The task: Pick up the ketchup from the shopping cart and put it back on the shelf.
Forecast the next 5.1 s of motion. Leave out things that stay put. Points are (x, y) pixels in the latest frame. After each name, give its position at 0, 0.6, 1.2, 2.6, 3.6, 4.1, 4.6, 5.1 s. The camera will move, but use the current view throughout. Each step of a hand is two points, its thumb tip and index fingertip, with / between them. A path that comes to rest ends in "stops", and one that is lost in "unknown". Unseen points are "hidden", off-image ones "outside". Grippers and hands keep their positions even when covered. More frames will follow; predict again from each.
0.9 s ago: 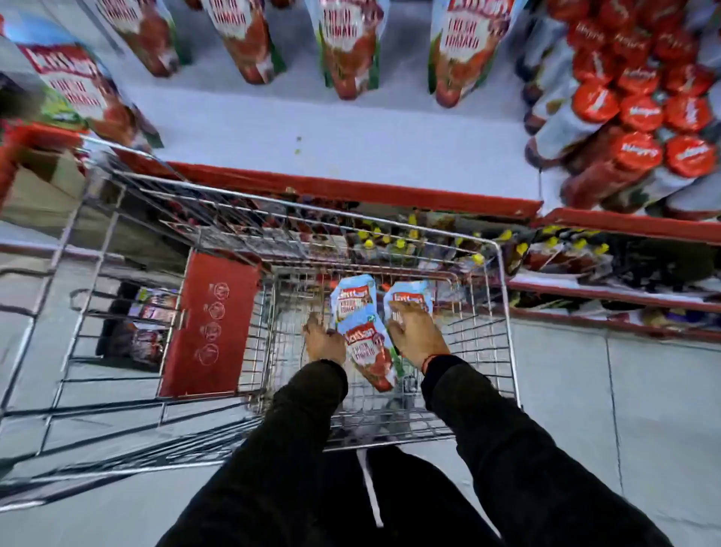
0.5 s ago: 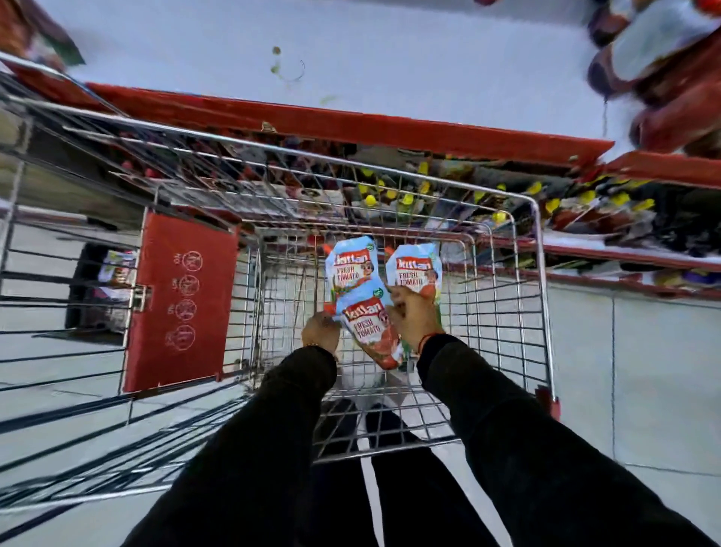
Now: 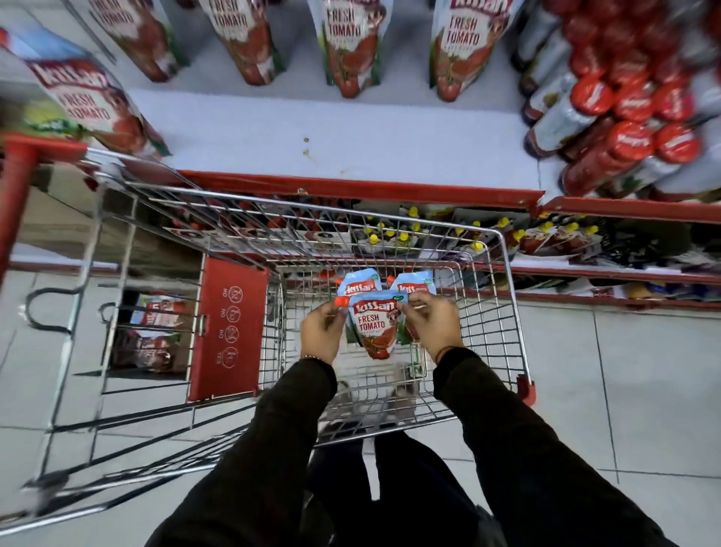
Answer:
Kissan tomato ketchup pouch: (375, 323) (268, 164) (232, 129) stops
Kissan tomato ketchup pouch: (359, 284) (359, 284) (359, 284) (363, 308) (353, 276) (369, 182) (355, 136) (353, 134)
left hand: (343, 312)/(346, 312) (201, 136)/(206, 124) (166, 101)/(169, 94) (343, 315)/(343, 315) (318, 294)/(322, 289) (314, 180)/(320, 183) (303, 124)/(307, 123) (308, 130)/(307, 122)
right hand: (399, 306)/(402, 306) (298, 127)/(308, 132) (257, 100)/(257, 99) (386, 308)/(387, 307) (382, 282)/(381, 277) (403, 186)/(400, 179) (388, 132)/(388, 132) (385, 137)/(386, 129)

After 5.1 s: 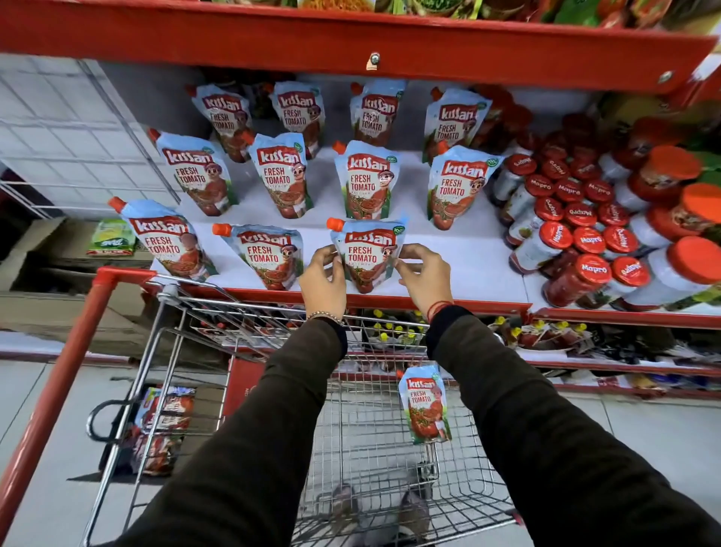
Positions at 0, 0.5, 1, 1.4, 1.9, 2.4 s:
Kissan tomato ketchup pouch: (424, 403) (424, 403) (424, 403) (423, 402) (421, 392) (458, 327)
left hand: (335, 259)/(334, 251) (347, 278)/(343, 267) (398, 380)/(397, 371) (407, 413)/(405, 411) (403, 401)/(402, 402) (430, 342)/(431, 337)
right hand: (397, 263)/(396, 256) (411, 279)/(409, 267) (442, 378)/(440, 370) (445, 408)/(446, 404) (454, 399)/(450, 395) (498, 342)/(494, 333)

